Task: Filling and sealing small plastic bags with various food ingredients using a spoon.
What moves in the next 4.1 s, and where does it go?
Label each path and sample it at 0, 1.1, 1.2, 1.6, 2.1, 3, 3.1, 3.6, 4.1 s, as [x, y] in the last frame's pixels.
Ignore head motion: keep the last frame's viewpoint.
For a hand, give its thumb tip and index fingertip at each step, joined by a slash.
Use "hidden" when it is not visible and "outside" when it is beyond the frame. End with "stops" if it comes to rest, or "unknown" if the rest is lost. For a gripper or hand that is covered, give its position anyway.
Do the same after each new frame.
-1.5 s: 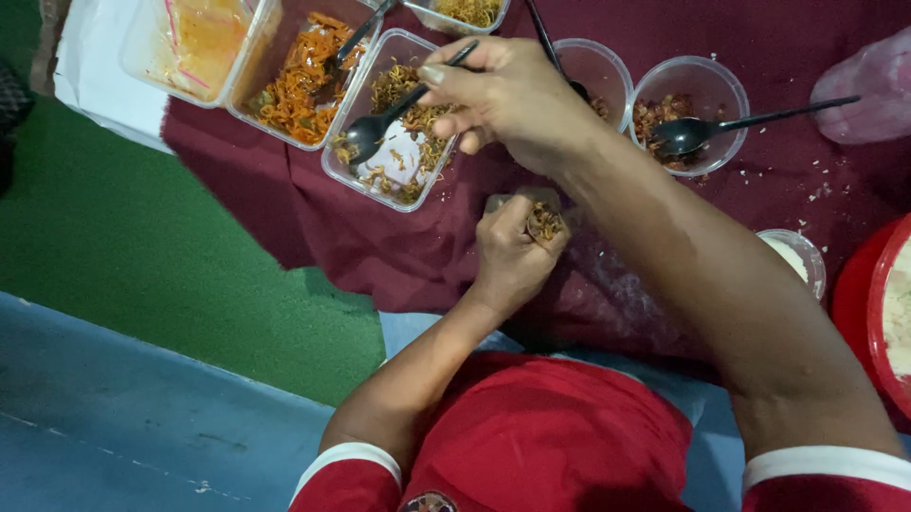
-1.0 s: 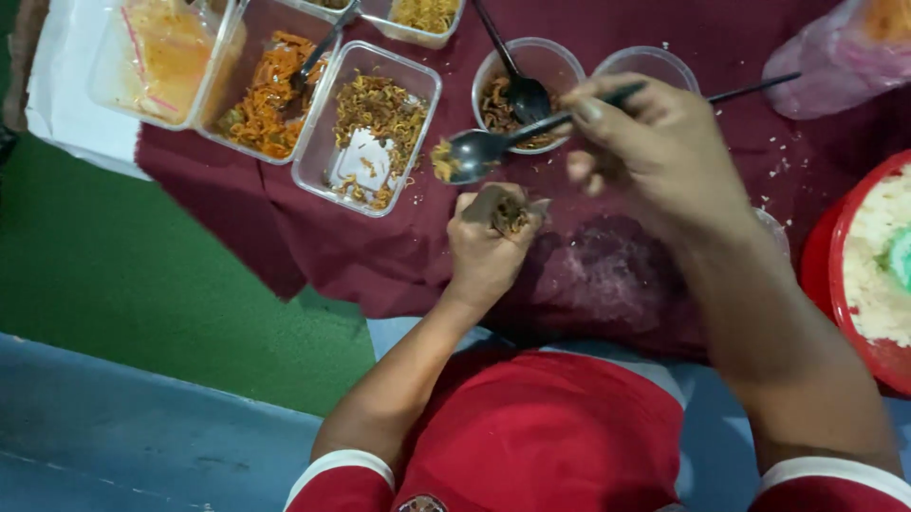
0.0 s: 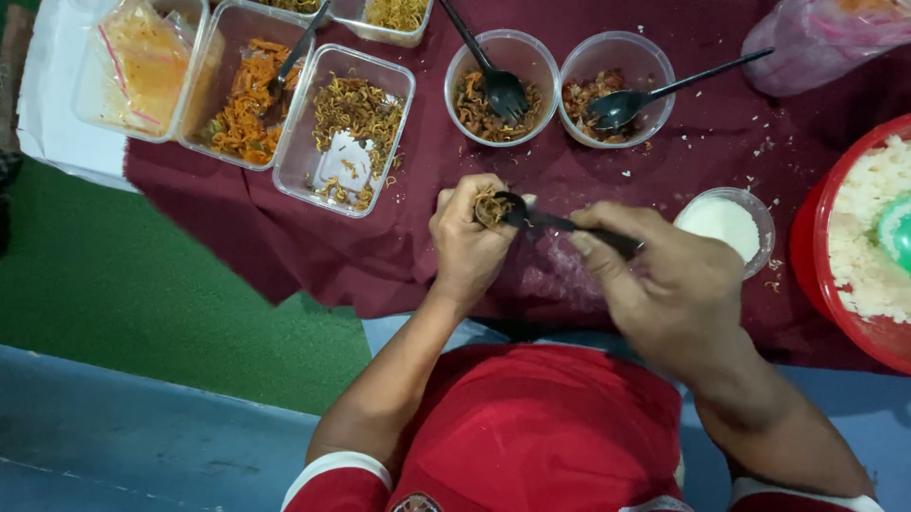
black plastic spork: [558, 223] [567, 223] [561, 206] [409, 121] [362, 114] stops
small clear bag of brown fried noodles: [491, 209] [491, 207] [491, 209] [487, 208] [487, 209] [591, 260] [592, 258] [586, 256] [599, 248]
left hand: [527, 199]/[502, 193] [522, 202]/[502, 187] [521, 210]/[497, 190] [518, 202]/[488, 210] [513, 199]/[499, 194] [616, 260]/[600, 247] [615, 270]/[601, 251] [606, 260]/[602, 245] [594, 264]/[604, 217]
right hand: [576, 238]/[585, 211] [589, 244]/[598, 223] [586, 225]/[600, 203] [422, 107]/[419, 97] [490, 134]/[482, 105] [604, 296]/[626, 272] [594, 290]/[615, 275] [599, 279]/[603, 270] [634, 260]/[618, 250]

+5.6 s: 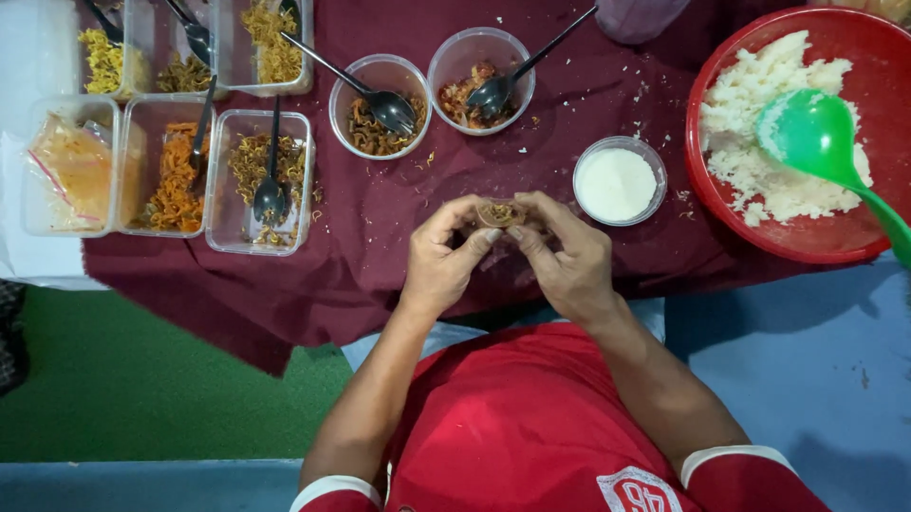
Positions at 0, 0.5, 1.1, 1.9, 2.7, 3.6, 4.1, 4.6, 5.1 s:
small clear bag of brown fried noodles: [497, 218] [499, 221] [499, 226] [506, 228] [503, 229] [507, 231] [509, 234] [521, 230] [512, 234]
left hand: [497, 228]/[489, 203] [482, 218]/[485, 200] [482, 213]/[491, 206] [487, 217]/[493, 215] [482, 216]/[489, 218] [492, 221]/[496, 219] [489, 218]/[497, 217] [516, 246]/[505, 205] [518, 251]/[505, 195]
right hand: [516, 224]/[520, 196] [520, 224]/[516, 212] [521, 219]/[524, 200] [528, 214]/[529, 212] [527, 217]/[526, 216] [533, 212]/[528, 213] [535, 212]/[534, 214] [561, 210]/[557, 211] [551, 214]/[546, 218]

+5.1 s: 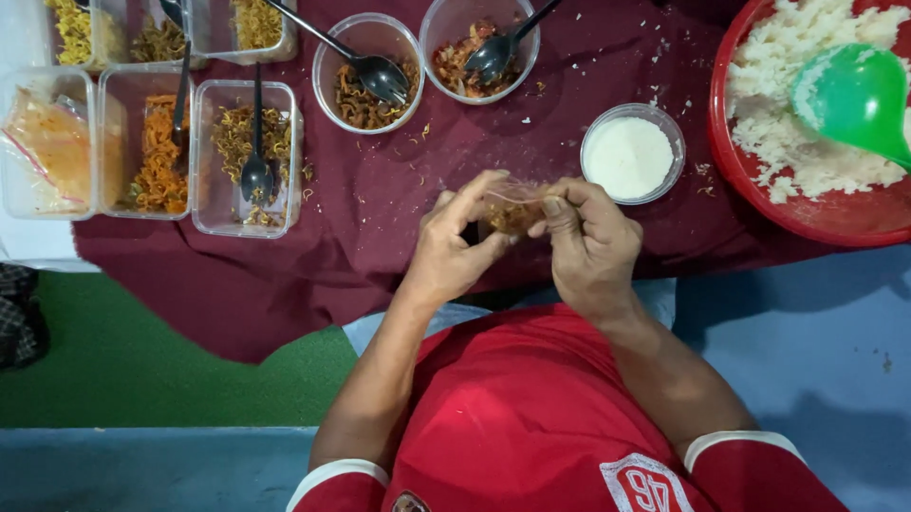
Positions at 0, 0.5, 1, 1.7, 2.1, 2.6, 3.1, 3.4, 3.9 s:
small clear bag of brown fried noodles: [514, 212] [522, 213] [530, 207] [532, 177] [538, 175] [542, 188] stops
left hand: [519, 233]/[504, 172] [507, 219]/[500, 184] [500, 197]/[496, 177] [497, 193]/[496, 174] [413, 177]/[422, 164] [405, 200]/[412, 195] [489, 251]/[477, 189] [443, 218]/[390, 172] [459, 209]/[430, 155]
right hand: [554, 194]/[549, 198] [552, 193]/[547, 198] [567, 184]/[562, 180] [516, 211]/[518, 195] [513, 220]/[515, 204] [428, 272]/[436, 221] [461, 271]/[455, 244] [470, 272]/[455, 242] [486, 271]/[466, 239]

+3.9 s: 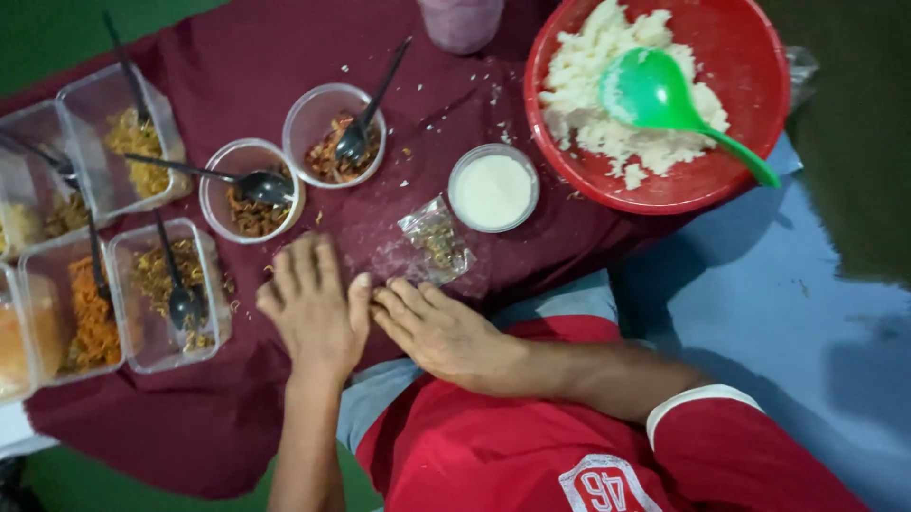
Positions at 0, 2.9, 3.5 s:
left hand: [366, 282]/[325, 244] [301, 292]/[310, 265] [301, 292]/[309, 265]
right hand: [398, 332]/[372, 310] outside unknown

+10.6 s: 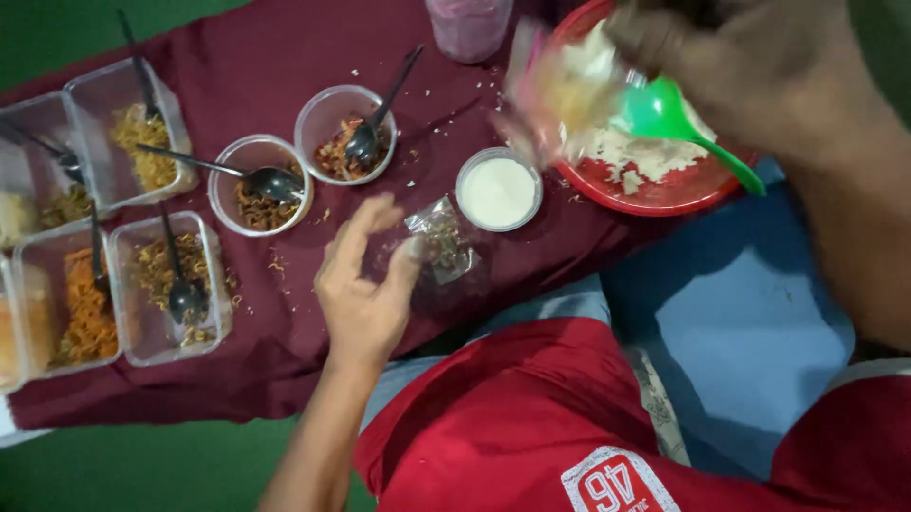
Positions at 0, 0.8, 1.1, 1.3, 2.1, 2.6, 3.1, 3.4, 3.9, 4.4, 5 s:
clear zip bags with yellowish contents: [567, 94] [428, 239] [415, 242] [415, 245] [431, 241] [423, 257] [419, 255] [406, 233] [415, 237] [422, 246] [427, 271]
empty clear zip bag with pink strip: hidden hidden hidden hidden hidden hidden hidden hidden hidden [445, 155] [465, 285]
left hand: [414, 241]/[387, 199] [384, 212]/[387, 196] [364, 209]/[376, 200] [364, 209]/[377, 202] [365, 234]/[380, 206] [383, 227]/[402, 220] [383, 231]/[396, 234] [374, 235]/[391, 243] [405, 238]/[404, 223] [403, 252]/[411, 251] [409, 266]/[406, 260]
right hand: [605, 52]/[593, 25] [424, 212]/[408, 184] [422, 206]/[399, 199] [420, 204]/[400, 201] [432, 209]/[419, 191] [422, 222]/[403, 198] [420, 210]/[409, 211] [424, 188]/[414, 197] [428, 184]/[422, 185] [467, 115]/[457, 120] [463, 274]/[429, 276]

